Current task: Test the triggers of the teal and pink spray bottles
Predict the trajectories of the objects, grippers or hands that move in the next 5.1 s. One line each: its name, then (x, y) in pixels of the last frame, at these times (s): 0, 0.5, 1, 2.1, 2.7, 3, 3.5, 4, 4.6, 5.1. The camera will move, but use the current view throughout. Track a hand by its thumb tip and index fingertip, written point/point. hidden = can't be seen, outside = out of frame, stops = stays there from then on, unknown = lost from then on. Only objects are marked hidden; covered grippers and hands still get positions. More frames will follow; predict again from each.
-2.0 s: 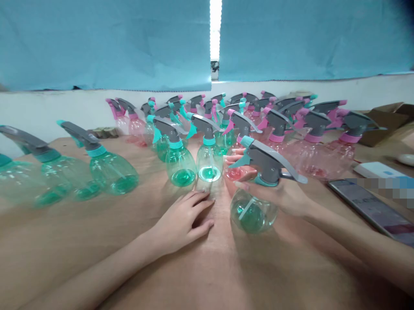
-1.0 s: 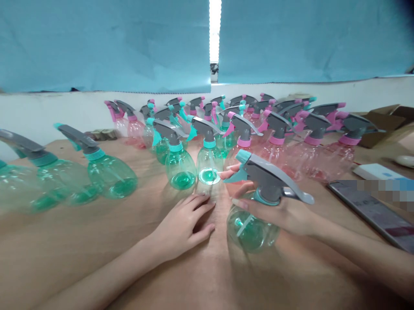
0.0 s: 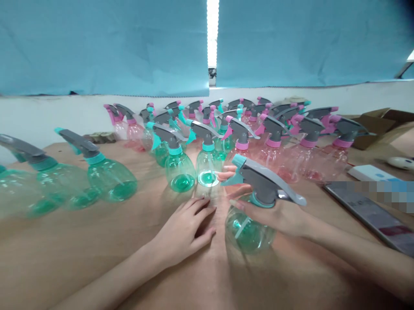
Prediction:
teal spray bottle with grey head: (254, 214) (249, 214) (174, 214) (144, 177) (144, 172) stops
teal spray bottle with grey head: (179, 164) (179, 164) (179, 164) (179, 164) (179, 170) (181, 174) (201, 219) (250, 225) (249, 218) (250, 214)
left hand: (213, 229)/(217, 210) (211, 237)/(213, 215) (142, 257)/(149, 231) (121, 255)/(132, 231) (152, 239)/(162, 219) (153, 236)/(163, 219) (209, 260)/(199, 201) (251, 273)/(247, 203) (215, 239)/(217, 206) (215, 236)/(217, 205)
right hand: (232, 200)/(229, 197) (246, 225)/(246, 199) (160, 226)/(176, 204) (130, 180)/(145, 158) (171, 176)/(185, 155) (164, 178)/(187, 156) (180, 238)/(198, 214) (228, 215)/(225, 192) (238, 201)/(222, 186) unknown

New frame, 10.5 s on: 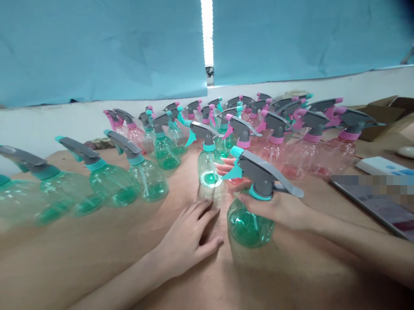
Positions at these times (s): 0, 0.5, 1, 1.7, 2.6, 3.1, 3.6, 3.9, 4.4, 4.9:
right hand: (236, 194)/(232, 202) (240, 193)/(243, 199) (240, 193)/(233, 195) (239, 193)/(237, 198) (238, 196)/(235, 196) (241, 196)/(235, 198) (242, 199)/(233, 192) (238, 193)/(233, 193) (239, 190)/(231, 188) (235, 192)/(221, 186)

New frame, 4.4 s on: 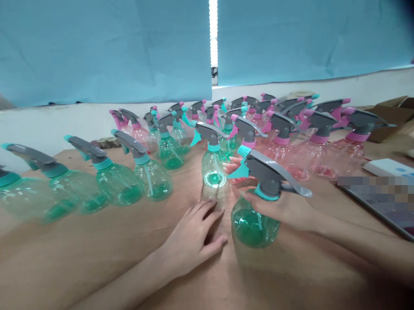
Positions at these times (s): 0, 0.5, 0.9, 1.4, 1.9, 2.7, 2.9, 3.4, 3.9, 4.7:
right hand: (245, 190)/(236, 188) (242, 192)/(227, 186) (244, 193)/(237, 188) (244, 193)/(239, 192) (247, 195)/(239, 192) (248, 196)/(240, 192) (245, 195)/(236, 194) (247, 196)/(234, 191) (246, 191)/(235, 188) (249, 194)/(252, 196)

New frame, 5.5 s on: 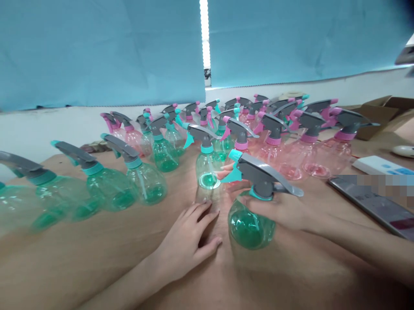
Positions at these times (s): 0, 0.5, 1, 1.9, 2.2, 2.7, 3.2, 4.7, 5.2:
teal spray bottle with grey head: (254, 213) (253, 213) (218, 200) (177, 186) (176, 178) (177, 171) stops
teal spray bottle with grey head: (208, 163) (208, 163) (208, 163) (208, 163) (208, 163) (208, 163) (206, 165) (287, 222) (275, 212)
left hand: (219, 239)/(221, 212) (219, 239)/(221, 212) (221, 238)/(221, 213) (165, 255)/(172, 240) (165, 255)/(172, 239) (164, 253)/(172, 238) (164, 247)/(175, 234) (292, 261)/(269, 199) (235, 234)/(230, 202)
right hand: (242, 198)/(235, 198) (236, 193)/(225, 189) unknown

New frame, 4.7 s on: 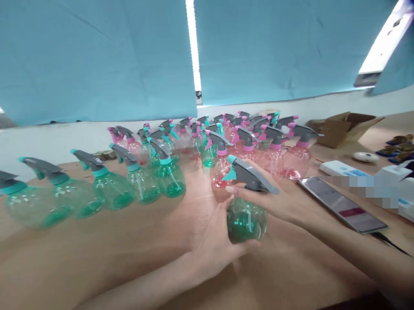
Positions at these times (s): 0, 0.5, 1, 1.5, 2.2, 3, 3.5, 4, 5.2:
teal spray bottle with grey head: (248, 209) (237, 199) (232, 194) (228, 190) stops
left hand: (256, 243)/(239, 195) (216, 226)/(212, 200) (205, 224)/(207, 207) stops
right hand: (231, 190)/(229, 174) (230, 183)/(217, 176) unknown

